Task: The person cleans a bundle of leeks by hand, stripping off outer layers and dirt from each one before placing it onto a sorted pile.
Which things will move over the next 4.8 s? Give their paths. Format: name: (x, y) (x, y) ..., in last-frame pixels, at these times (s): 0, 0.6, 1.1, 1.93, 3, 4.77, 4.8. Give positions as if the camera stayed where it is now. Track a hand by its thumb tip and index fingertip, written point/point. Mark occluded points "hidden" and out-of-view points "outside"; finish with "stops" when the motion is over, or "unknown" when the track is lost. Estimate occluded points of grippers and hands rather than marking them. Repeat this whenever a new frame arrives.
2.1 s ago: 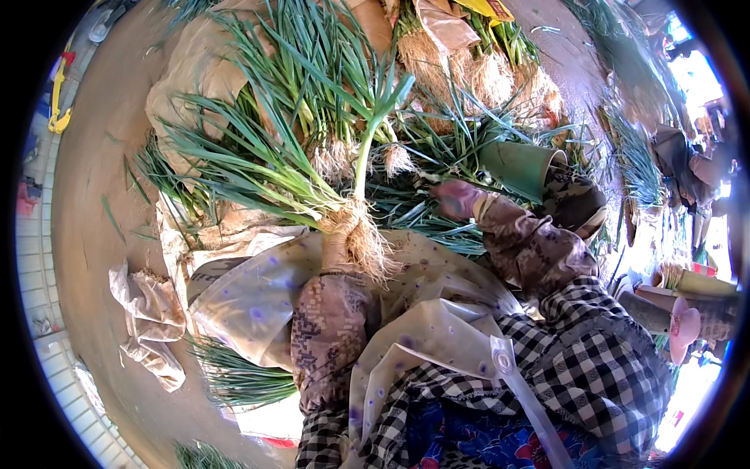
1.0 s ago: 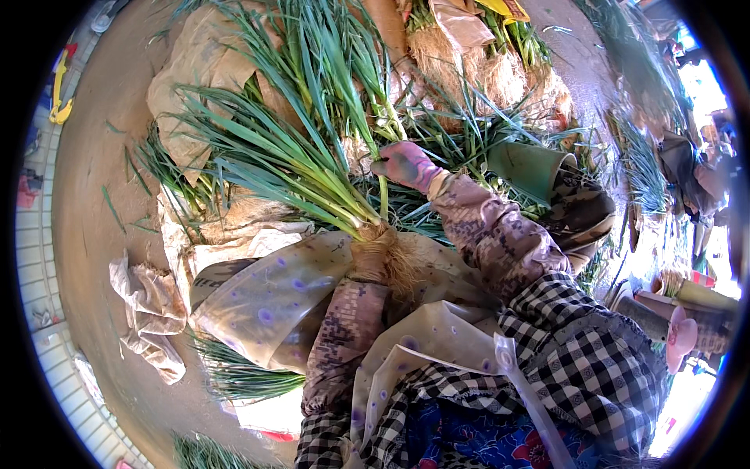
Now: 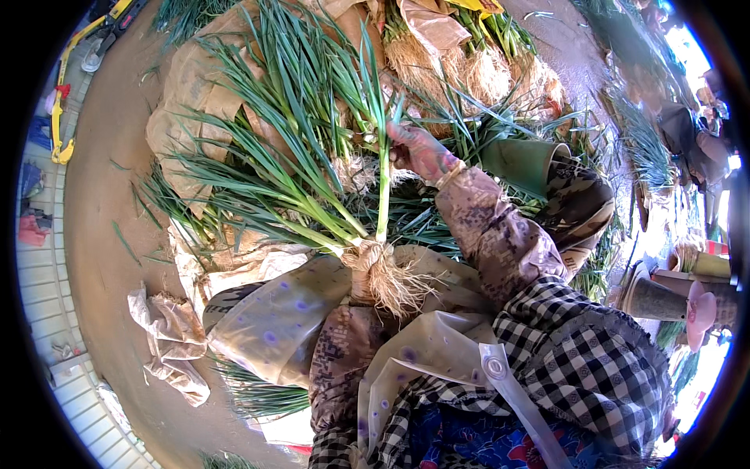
bunch of green leeks with roots: (319, 211) (288, 219) (282, 215) (294, 214) (289, 233) (286, 211) (287, 211)
small handful of leeks: (361, 106) (361, 106) (363, 123) (339, 160) (336, 183) hidden hidden
left hand: (372, 251)/(378, 237) (332, 257)/(333, 234) (346, 226)/(337, 207) (352, 235)/(349, 225) (353, 248)/(345, 239) (359, 233)/(358, 223) (362, 232)/(360, 222)
right hand: (390, 126)/(386, 138) (496, 85)/(486, 86) (399, 156)/(402, 156) (406, 169)/(403, 166) (386, 235)/(387, 235) (356, 219)/(351, 209) (358, 216)/(352, 206)

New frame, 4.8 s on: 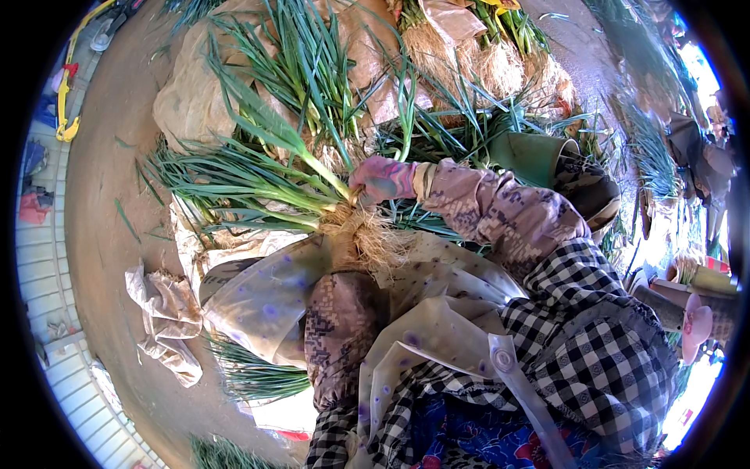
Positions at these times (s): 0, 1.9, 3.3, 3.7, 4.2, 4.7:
bunch of green leeks with roots: (287, 191) (289, 202) (294, 198) (293, 197) (302, 191) (311, 184)
left hand: (362, 214)/(361, 205) (351, 198)/(350, 188) (357, 211)/(352, 203) (368, 213)/(354, 198) (375, 216)/(358, 200) (380, 212)/(360, 196)
right hand: (359, 198)/(353, 188) (443, 220)/(444, 216) (362, 225)/(363, 221) (327, 180)/(320, 165) (333, 171)/(340, 179) (334, 163)/(344, 156)

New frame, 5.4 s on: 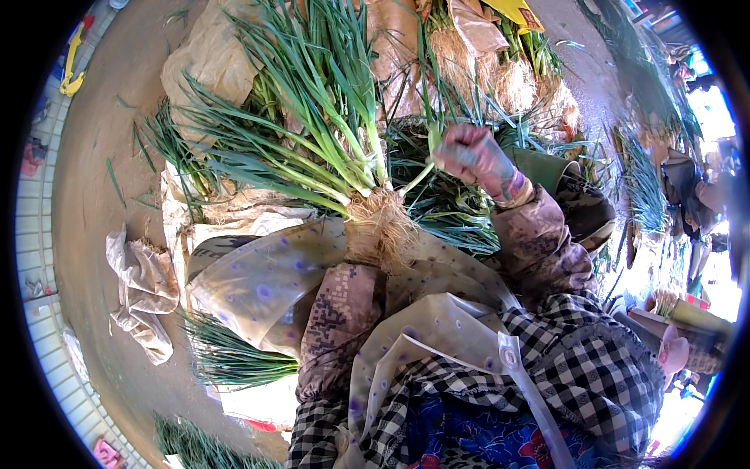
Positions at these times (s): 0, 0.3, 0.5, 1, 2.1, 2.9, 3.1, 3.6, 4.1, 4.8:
left hand: (395, 201)/(384, 186) (398, 201)/(385, 182) (393, 203)/(383, 189) (396, 197)/(387, 181) (350, 193)/(372, 181) (377, 196)/(370, 183) (378, 195)/(371, 185) (370, 192)/(362, 181) (375, 189)/(372, 180) (367, 187)/(374, 177)
right hand: (436, 161)/(437, 162) (389, 174)/(379, 140) (384, 180)/(379, 172) (438, 198)/(431, 191) (445, 223)/(444, 213) (375, 198)/(367, 181) (389, 251)/(380, 247) (370, 216)/(366, 208) (406, 181)/(407, 176) (407, 172)/(397, 160)

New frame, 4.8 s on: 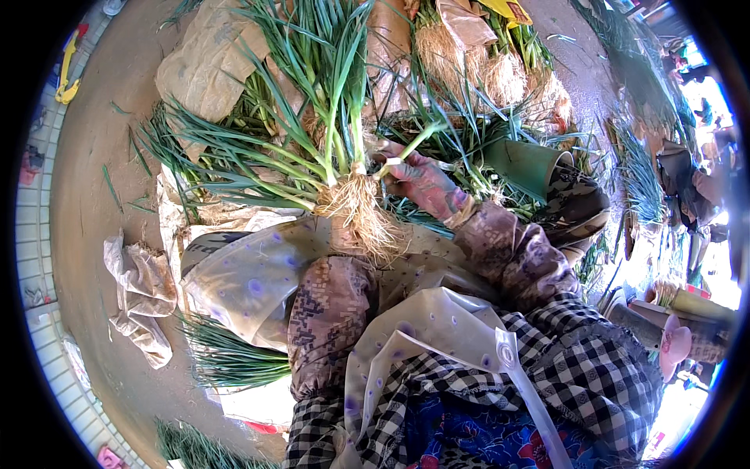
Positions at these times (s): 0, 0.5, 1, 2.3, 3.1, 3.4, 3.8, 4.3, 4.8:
bunch of green leeks with roots: (314, 152) (314, 154) (316, 154) (314, 153) (314, 154) (315, 153) (322, 162) (346, 142) (339, 156)
left hand: (356, 183)/(363, 174) (346, 185)/(356, 176) (345, 191)/(356, 180) (354, 193)/(355, 182) (346, 187)/(359, 178) (355, 188)/(359, 176) (384, 205)/(380, 195) (388, 183)/(391, 177) (369, 190)/(377, 180)
right hand: (395, 167)/(385, 155) (360, 173)/(356, 166) (361, 178)/(364, 179) (402, 185)/(396, 183) (360, 172)/(356, 169) (359, 162)/(360, 164) (352, 203)/(367, 151) (386, 183)/(382, 153) (376, 148)/(373, 128)

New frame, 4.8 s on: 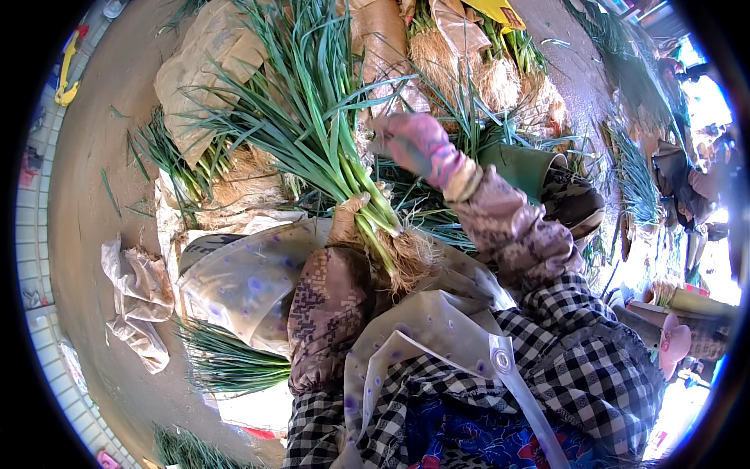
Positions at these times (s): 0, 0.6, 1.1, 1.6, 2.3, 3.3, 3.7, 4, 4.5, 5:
bunch of green leeks with roots: (334, 162) (345, 165) (319, 164) (329, 160) (267, 162) (106, 320) (207, 345) (231, 339) (216, 353) (216, 353)
bunch of green leeks with roots: (331, 76) (331, 76) (331, 76) (331, 76) (331, 76) (331, 76) (331, 76) (331, 76) (331, 76) (352, 43)
left hand: (365, 197)/(373, 186) (371, 196)/(383, 185) (344, 175)/(346, 171) (349, 172)/(354, 165) (280, 155)/(284, 152) (120, 314)/(123, 304) (232, 337)/(231, 338) (280, 308)/(278, 315) (143, 277)/(120, 272) (301, 107)/(284, 110)
right hand: (372, 154)/(369, 134) (418, 105)/(408, 92) (627, 105)/(627, 98) (498, 173)/(485, 133) (487, 182)/(484, 181) (411, 188)/(408, 191) (400, 191)/(397, 194) (390, 162)/(390, 163) (350, 144)/(358, 137) (387, 88)/(378, 78)

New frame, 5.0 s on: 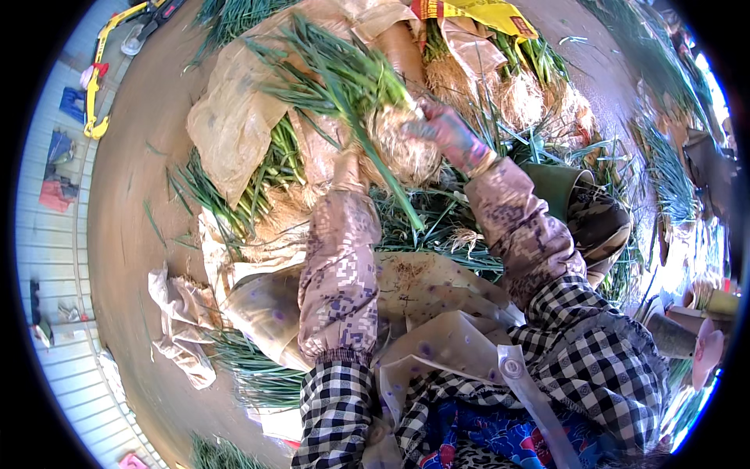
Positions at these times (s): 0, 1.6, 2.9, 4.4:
bunch of green leeks with roots: (366, 91) (337, 175) (349, 161) (341, 165)
left hand: (332, 150)/(318, 152) (356, 223)/(364, 213) (360, 208)/(369, 206) (342, 211)/(345, 208)
right hand: (401, 133)/(393, 122) (354, 173)/(360, 173) (440, 188)/(436, 180) (483, 236)/(484, 231)

